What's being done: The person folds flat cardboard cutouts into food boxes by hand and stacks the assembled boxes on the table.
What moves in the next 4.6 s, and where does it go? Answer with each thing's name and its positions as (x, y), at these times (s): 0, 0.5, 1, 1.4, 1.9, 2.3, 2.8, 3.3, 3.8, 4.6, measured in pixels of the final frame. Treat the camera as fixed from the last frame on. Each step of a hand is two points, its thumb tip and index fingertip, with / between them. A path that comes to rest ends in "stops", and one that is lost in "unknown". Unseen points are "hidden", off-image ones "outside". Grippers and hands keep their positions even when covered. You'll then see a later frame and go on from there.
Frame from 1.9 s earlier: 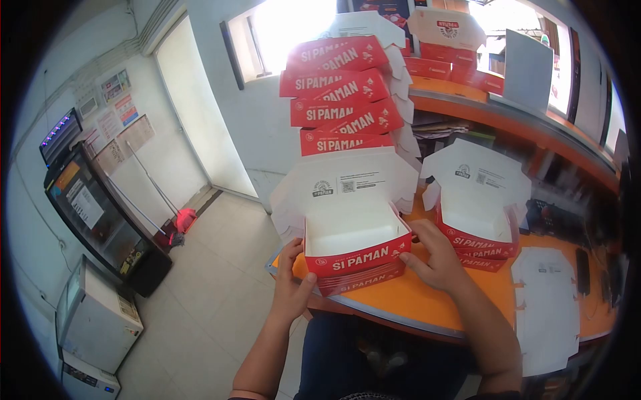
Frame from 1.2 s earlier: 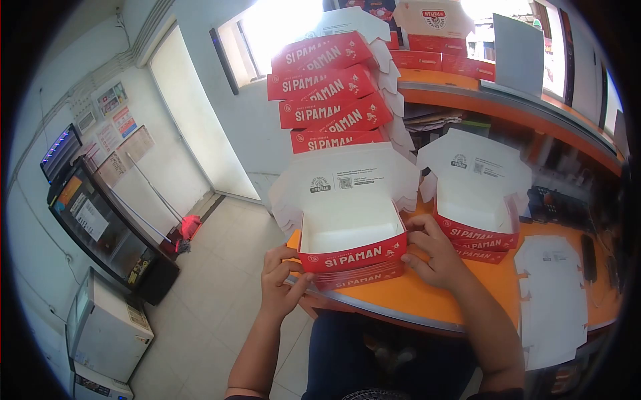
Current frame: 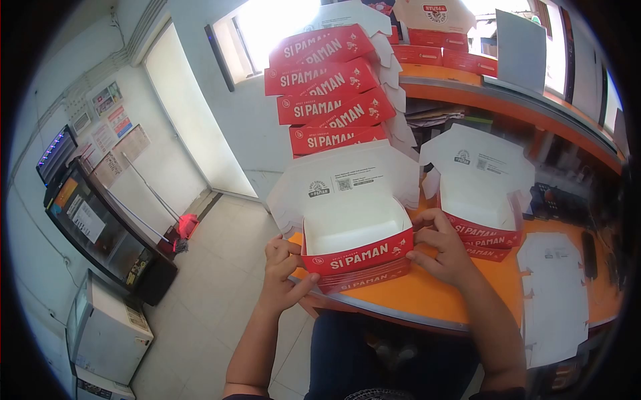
nested stack of red and white food boxes: (363, 279) (363, 279) (363, 279) (363, 279) (363, 279) (361, 276) (362, 274) (362, 273) (362, 274) (349, 272)
red and white food box: (355, 225) (354, 223) (356, 224) (356, 227) (354, 231) (352, 227) (355, 228) (355, 228) (354, 227) (341, 221)
left hand: (318, 276)/(309, 268) (316, 275)/(308, 267) (316, 275)/(307, 268) (319, 276)/(313, 235) (325, 274)/(311, 247) (303, 250)/(323, 241) (310, 246)/(317, 252) (313, 247)/(321, 245) (302, 254)/(304, 222) (279, 248)/(297, 227)
right hand: (408, 257)/(411, 243) (411, 256)/(417, 247) (415, 253)/(416, 246) (418, 250)/(401, 227) (408, 258)/(400, 234) (409, 216)/(388, 206) (407, 224)/(389, 218) (406, 227)/(390, 219) (409, 233)/(397, 205) (394, 242)/(393, 218)

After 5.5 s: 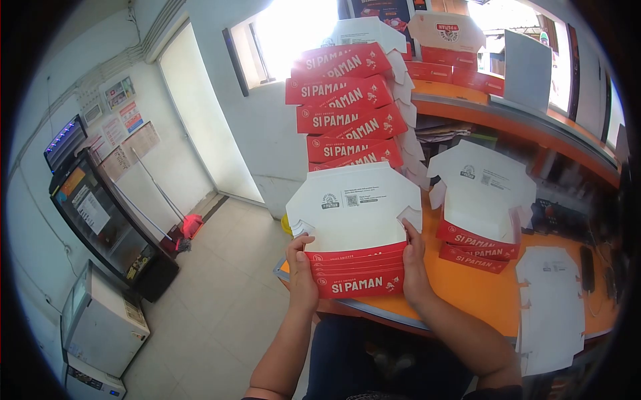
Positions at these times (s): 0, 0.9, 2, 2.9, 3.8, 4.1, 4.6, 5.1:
red and white food box: (480, 209) (480, 209) (480, 209) (480, 209) (485, 172) (358, 221) (349, 223) (360, 214)
left hand: (295, 252)/(310, 238) (296, 259)/(311, 240) (306, 256)/(309, 229) (307, 265)/(311, 235) (317, 273)/(312, 244) (308, 272)/(299, 239) (318, 268)/(307, 240) (323, 262)/(313, 250)
right hand: (407, 246)/(404, 223) (408, 245)/(400, 218) (410, 248)/(400, 220) (413, 247)/(407, 216) (493, 220)/(491, 216) (401, 261)/(401, 255) (381, 243)/(376, 215) (409, 244)/(409, 234)

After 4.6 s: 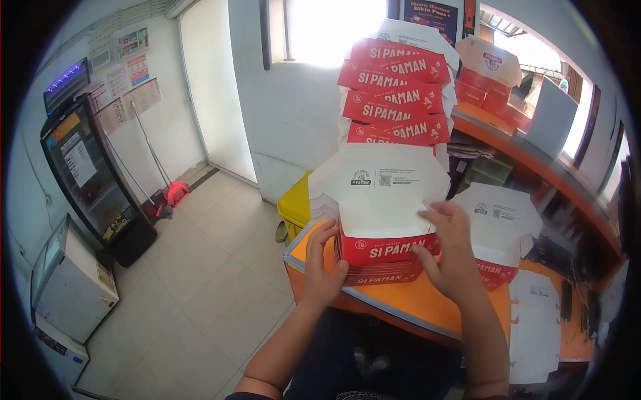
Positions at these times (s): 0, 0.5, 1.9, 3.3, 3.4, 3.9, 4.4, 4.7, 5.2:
left hand: (348, 259)/(336, 228) (351, 253)/(343, 239) (346, 251)/(345, 238) (345, 229)/(360, 214) (344, 230)/(357, 220) (349, 240)/(354, 233) (351, 242)/(357, 230) (351, 243)/(358, 225) (354, 249)/(336, 214)
right hand: (422, 242)/(426, 214) (432, 247)/(432, 238) (429, 253)/(442, 246) (437, 225)/(419, 215) (436, 228)/(422, 221) (435, 240)/(424, 233) (435, 243)/(422, 232) (435, 241)/(422, 234) (434, 255)/(432, 222)

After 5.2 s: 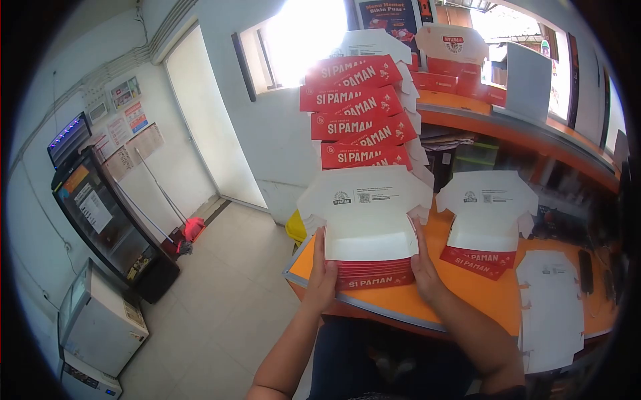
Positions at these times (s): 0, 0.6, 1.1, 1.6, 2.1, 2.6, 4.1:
red and white food box: (484, 225) (484, 225) (484, 225) (484, 225) (484, 225) (484, 225) (509, 191)
left hand: (334, 259)/(319, 229) (342, 265)/(317, 239) (357, 278)/(316, 239) (349, 274)/(315, 239) (353, 273)/(323, 238) (323, 257)/(314, 237) (345, 281)/(324, 247)
right hand: (415, 254)/(414, 221) (423, 241)/(412, 222) (422, 240)/(411, 222) (417, 244)/(411, 223) (415, 244)/(406, 230) (393, 271)/(416, 227) (533, 250)/(536, 248)

